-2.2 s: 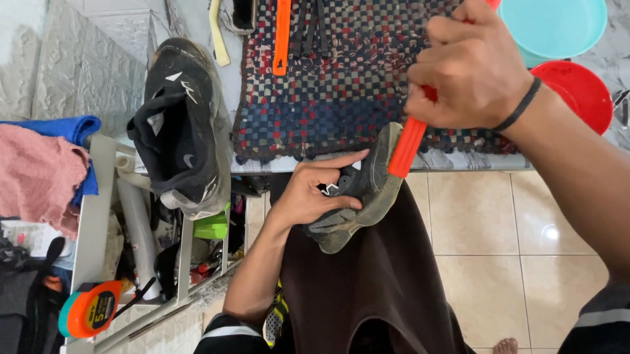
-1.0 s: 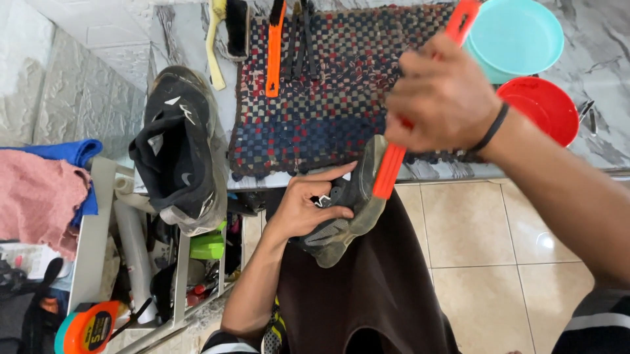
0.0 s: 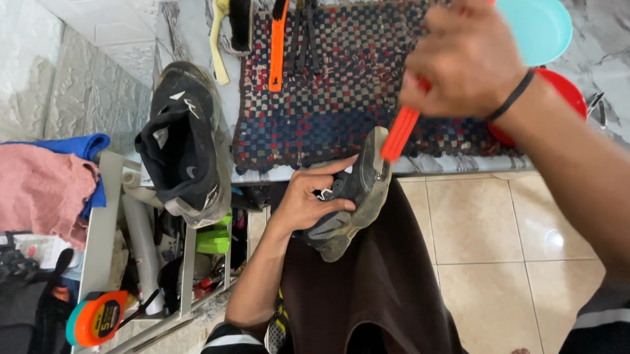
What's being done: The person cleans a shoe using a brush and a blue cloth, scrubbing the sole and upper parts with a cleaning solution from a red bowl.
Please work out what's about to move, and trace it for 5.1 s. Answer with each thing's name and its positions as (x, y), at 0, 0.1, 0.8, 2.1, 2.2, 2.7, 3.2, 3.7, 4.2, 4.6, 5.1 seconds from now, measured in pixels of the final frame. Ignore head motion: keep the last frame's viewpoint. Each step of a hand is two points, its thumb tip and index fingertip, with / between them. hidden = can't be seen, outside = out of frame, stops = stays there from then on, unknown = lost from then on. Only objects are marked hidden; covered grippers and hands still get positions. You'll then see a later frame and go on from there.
black sneaker with pale sole: (350, 201) (348, 200) (354, 200) (363, 199) (363, 199) (364, 200) (361, 196) (363, 200) (361, 204) (348, 212) (350, 209)
large red-orange scrub brush: (433, 74) (428, 88) (443, 84) (432, 139) (447, 112) (444, 120) (448, 111) (445, 116) (432, 124) (432, 116) (448, 100)
left hand: (354, 203)/(309, 192) (354, 203)/(309, 192) (353, 211)/(305, 198) (359, 231)/(317, 231) (357, 233)/(315, 233) (364, 235)/(320, 236) (363, 228)/(321, 236) (364, 232)/(327, 239) (354, 241)/(319, 239) (342, 242)/(298, 232) (337, 232)/(297, 221)
right hand: (408, 65)/(438, 76) (399, 82)/(425, 93) (422, 77)/(426, 97) (412, 116)/(439, 146) (435, 88)/(444, 123) (433, 99)/(448, 135) (434, 88)/(446, 122) (428, 90)/(453, 131) (420, 104)/(434, 136) (413, 96)/(433, 126) (433, 66)/(451, 112)

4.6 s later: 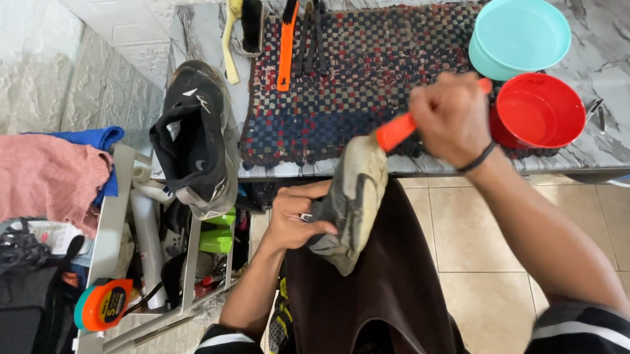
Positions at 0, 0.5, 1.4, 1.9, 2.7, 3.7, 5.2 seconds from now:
black sneaker with pale sole: (350, 205) (352, 202) (351, 203) (364, 202) (366, 199) (363, 196) (366, 201)
large red-orange scrub brush: (433, 114) (449, 98) (436, 113) (454, 76) (434, 85) (438, 80) (453, 97)
left hand: (344, 233)/(302, 223) (339, 224)/(301, 214) (345, 225)/(299, 215) (358, 229)/(311, 223) (362, 223)/(324, 224) (360, 216)/(315, 214) (359, 233)/(319, 234)
right hand: (415, 95)/(434, 124) (434, 66)/(451, 109) (425, 84)/(435, 122) (456, 48)/(490, 65) (426, 80)/(446, 87) (438, 69)/(456, 84) (441, 81)/(460, 111)

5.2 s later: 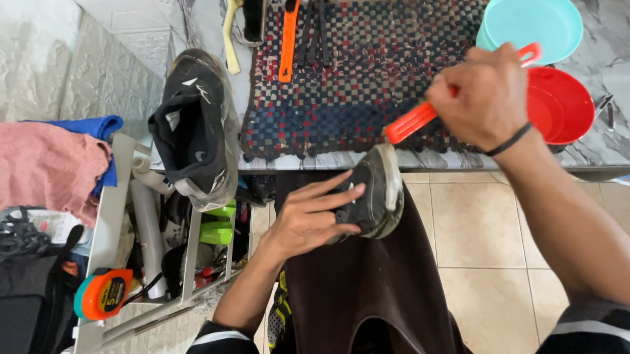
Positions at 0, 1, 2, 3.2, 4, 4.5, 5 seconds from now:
black sneaker with pale sole: (368, 198) (344, 180) (364, 133) (347, 131) stops
large red-orange scrub brush: (460, 92) (485, 101) (503, 165) (464, 170) (479, 164) (462, 185) (465, 184)
left hand: (360, 230)/(319, 230) (332, 224)/(287, 220) (379, 198)/(363, 160) (395, 161)/(363, 158) stops
right hand: (448, 76)/(466, 107) (488, 76)/(474, 107) (499, 165)/(490, 159) (444, 165)/(451, 178) (459, 153)/(466, 167) (443, 173)/(446, 188) (450, 171)/(453, 177)

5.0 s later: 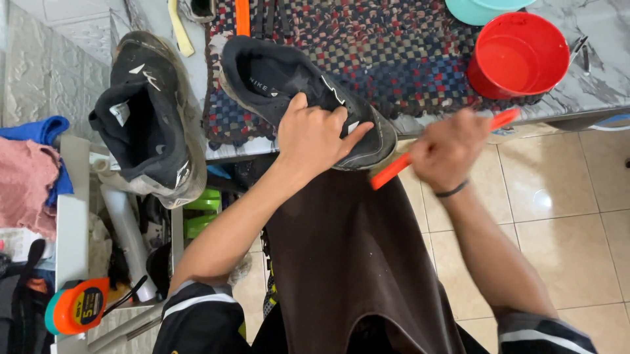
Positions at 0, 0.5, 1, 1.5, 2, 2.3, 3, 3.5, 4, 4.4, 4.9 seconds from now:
black sneaker with pale sole: (310, 102) (307, 107) (308, 107) (309, 106) (309, 104) (302, 94) (292, 112) (304, 217) (310, 190) (287, 222) (270, 225)
large red-orange scrub brush: (443, 147) (458, 144) (430, 157) (460, 140) (519, 149) (616, 20) outside (399, 44) (391, 52) (385, 57) (385, 57)
blue cloth: (40, 134) (40, 134) (40, 134) (40, 134) (40, 134) (40, 134) (40, 134) (40, 134) (40, 134) (40, 134) outside
left hand: (368, 127)/(335, 129) (369, 125)/(337, 135) (369, 124)/(339, 133) (371, 123)/(337, 133) (370, 121)/(331, 133) (344, 82)/(303, 115) (303, 67)/(270, 121) (274, 160)/(253, 201) (311, 178)/(304, 167) (291, 180)/(294, 162) (286, 176)/(287, 163)
right hand: (427, 135)/(431, 141) (444, 130)/(445, 143) (411, 148)/(414, 161) (445, 126)/(446, 141) (524, 132)/(510, 138) (605, 37)/(624, 12) outside (394, 55)/(388, 28) (264, 55)/(257, 27) (27, 133)/(17, 116) outside

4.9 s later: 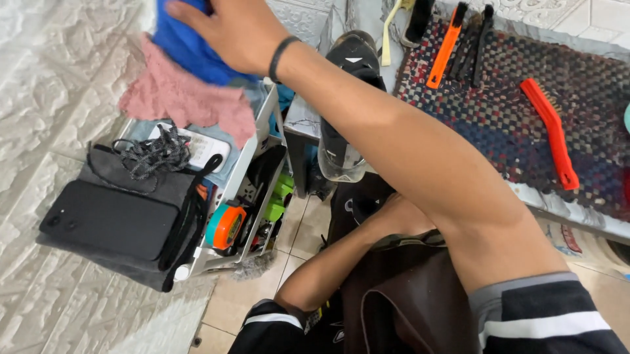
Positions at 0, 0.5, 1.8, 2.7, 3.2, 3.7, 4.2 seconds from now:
black sneaker with pale sole: (404, 236) (466, 236) (523, 255) (486, 244) (493, 227) (526, 225) (537, 212)
black sneaker with pale sole: (348, 106) (348, 106) (348, 106) (401, 103) (530, 136) outside outside
blue cloth: (197, 41) hidden (556, 276) (517, 123) stops
left hand: (458, 205)/(445, 194) (491, 229)/(461, 219) (526, 247)/(487, 234) (490, 219)/(486, 206) (485, 218)/(476, 211) (513, 227)/(509, 215) (525, 217)/(517, 206)

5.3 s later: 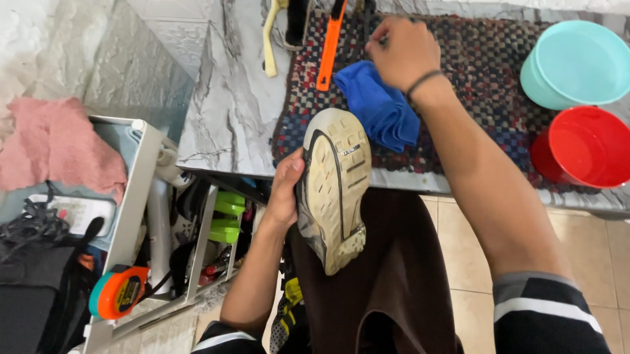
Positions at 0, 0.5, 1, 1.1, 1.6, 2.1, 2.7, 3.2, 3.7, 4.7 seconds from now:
black sneaker with pale sole: (334, 189) (333, 190) (365, 195) (376, 198) (393, 205) (394, 202) (393, 211) (402, 221) stops
small black brush: (369, 25) (397, 26) (579, 44) (627, 48) (612, 71) outside (529, 186) (517, 172) (543, 168) (553, 149)
left hand: (303, 161)/(329, 147) (307, 156)/(329, 152) (349, 169)/(328, 178) (361, 171)/(337, 179) (379, 173)/(359, 187) (381, 171)/(361, 183) (378, 188)/(366, 196) (395, 209)/(369, 207) (420, 221)/(378, 215) (422, 219)/(380, 216)
right hand: (370, 40)/(376, 42) outside/(409, 2) outside/(620, 32) (595, 38)/outside (612, 85)/(606, 75) outside/(618, 146) (520, 194)/(505, 181) (462, 182)/(467, 179) (471, 189)/(481, 189) (472, 156)/(481, 159)

